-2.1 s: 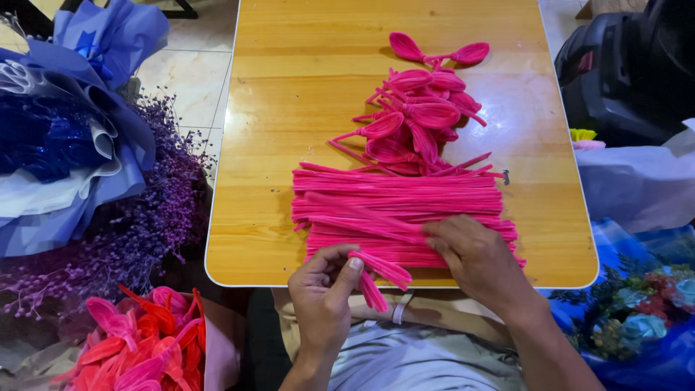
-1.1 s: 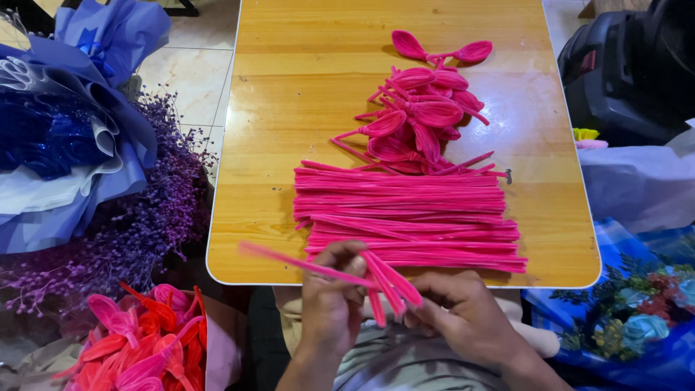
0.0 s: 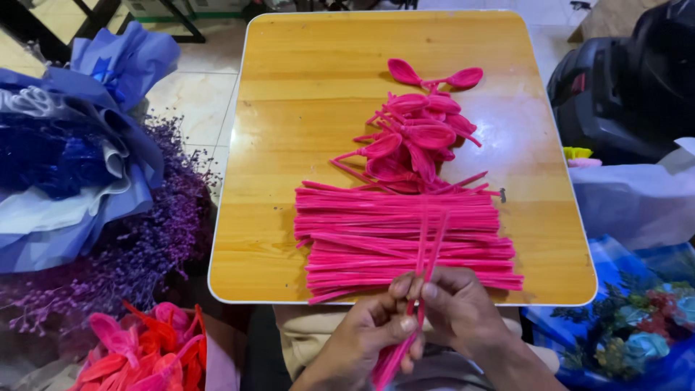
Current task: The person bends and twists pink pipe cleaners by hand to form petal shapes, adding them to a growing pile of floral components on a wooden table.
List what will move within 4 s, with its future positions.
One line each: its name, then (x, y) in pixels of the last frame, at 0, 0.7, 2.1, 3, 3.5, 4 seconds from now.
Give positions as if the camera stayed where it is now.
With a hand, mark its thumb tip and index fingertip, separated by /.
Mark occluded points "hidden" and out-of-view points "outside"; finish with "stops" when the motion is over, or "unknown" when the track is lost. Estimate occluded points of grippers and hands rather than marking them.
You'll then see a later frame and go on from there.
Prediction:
pink pipe cleaner petal: (393, 356) (416, 309) (397, 344) (375, 298) (397, 322) (394, 321)
pink pipe cleaner: (421, 277) (447, 273) (411, 303) (331, 263) (352, 269) (377, 266)
left hand: (417, 321)/(420, 319) (413, 309)/(416, 329) (412, 321)/(413, 323) (362, 275)/(367, 276) (401, 302)/(398, 309) (402, 294)/(400, 300)
right hand: (424, 292)/(411, 293) (460, 280)/(444, 283) (411, 310)/(416, 311) (428, 311)/(427, 307) (407, 306)/(398, 292) (405, 309)/(406, 314)

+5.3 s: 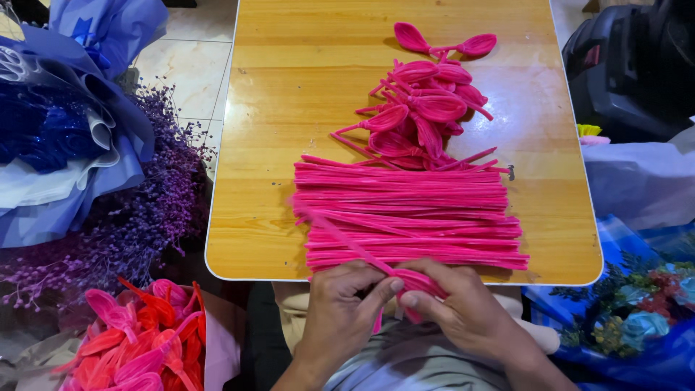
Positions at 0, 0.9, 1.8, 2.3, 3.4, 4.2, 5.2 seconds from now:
pink pipe cleaner petal: (413, 287) (410, 285) (405, 282) (403, 278) (411, 274) (396, 274) (414, 311)
pink pipe cleaner: (356, 249) (375, 232) (357, 238) (340, 234) hidden hidden hidden
left hand: (403, 281)/(399, 288) (403, 271)/(401, 266) (414, 283)/(410, 284) (401, 261)/(396, 264) (403, 277)/(400, 284) (379, 254)/(393, 276) (416, 317)/(400, 327)
right hand: (400, 296)/(394, 276) (401, 297)/(396, 308) (402, 298)/(402, 320) (405, 292)/(405, 317) (416, 286)/(405, 300) (410, 282)/(415, 309) (411, 325)/(431, 333)

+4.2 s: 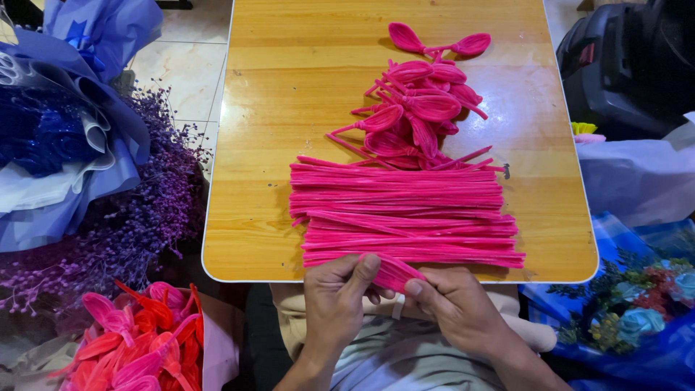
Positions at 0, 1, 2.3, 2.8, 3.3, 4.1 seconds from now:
pink pipe cleaner petal: (393, 274) (411, 310) (411, 300) (397, 292) (398, 294) (413, 302)
left hand: (376, 254)/(390, 276) (414, 317)/(398, 326) (404, 291)/(392, 315) (410, 290)/(406, 310) (410, 292)/(408, 310) (407, 303)/(405, 313)
right hand: (407, 282)/(413, 309) (408, 324)/(428, 332) (410, 311)/(403, 292) (412, 299)/(407, 292) (409, 299)/(408, 292) (452, 286)/(449, 289)

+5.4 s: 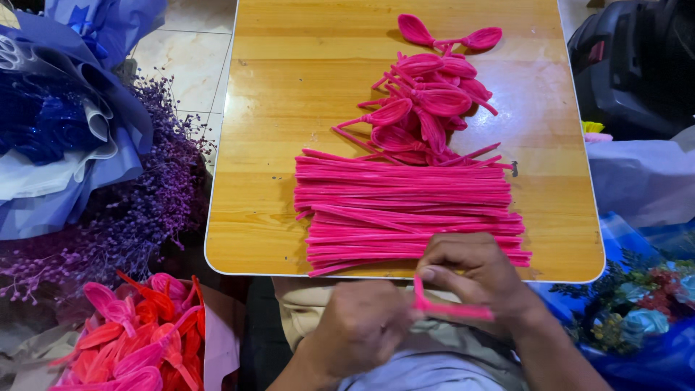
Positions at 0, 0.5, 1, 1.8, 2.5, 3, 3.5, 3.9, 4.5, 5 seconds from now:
pink pipe cleaner petal: (422, 307) (391, 262) (380, 277) (398, 269) (413, 296) (406, 270) (405, 288) (386, 287) (392, 303) (386, 292)
left hand: (415, 312)/(416, 310) (390, 266)/(393, 257) (391, 276)/(393, 278) (394, 274)/(395, 263) (407, 304)/(412, 293) (395, 282)/(399, 276) (405, 292)/(408, 290) (399, 287)/(405, 287) (409, 305)/(410, 297) (402, 290)/(401, 291)
right hand: (417, 275)/(421, 280) (519, 357)/(510, 342) unknown

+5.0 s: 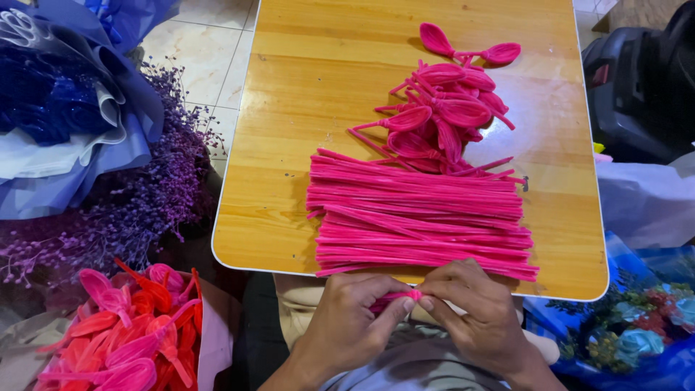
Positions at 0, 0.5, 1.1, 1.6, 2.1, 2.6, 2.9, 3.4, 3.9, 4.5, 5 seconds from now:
pink pipe cleaner petal: (397, 298) (397, 296) (396, 268) (401, 277) (395, 275) (405, 273) (409, 281) (408, 279) (420, 268) (418, 281) (419, 290)
left hand: (415, 297)/(413, 297) (413, 297)/(412, 296) (395, 263)/(388, 246) (402, 272)/(402, 269) (393, 266)/(397, 268) (410, 272)/(408, 256) (409, 262)/(409, 259) (404, 276)/(417, 260) (416, 283)/(408, 305) (406, 297)/(399, 314) (418, 277)/(424, 292)
right hand: (422, 297)/(419, 291) (422, 301)/(418, 290) (421, 316)/(419, 293) unknown

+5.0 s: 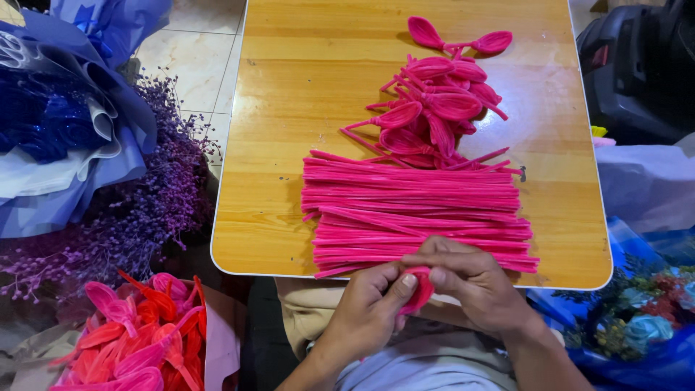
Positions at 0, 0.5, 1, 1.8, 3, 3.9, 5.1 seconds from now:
pink pipe cleaner petal: (417, 289) (418, 300) (423, 280) (468, 189) (455, 118) stops
pink pipe cleaner: hidden hidden hidden hidden (380, 269) (417, 317) (387, 279)
left hand: (416, 276)/(423, 291) (425, 282)/(419, 311) (421, 294)/(416, 331) (372, 261)/(393, 287) (338, 256)/(350, 247) (380, 263)/(387, 273) (369, 254)/(380, 255)
right hand: (430, 276)/(404, 259) (430, 275)/(415, 267) (424, 256)/(420, 272) (464, 185)/(458, 177) (427, 286)/(415, 272) (438, 278)/(449, 245) (411, 289)/(388, 310)

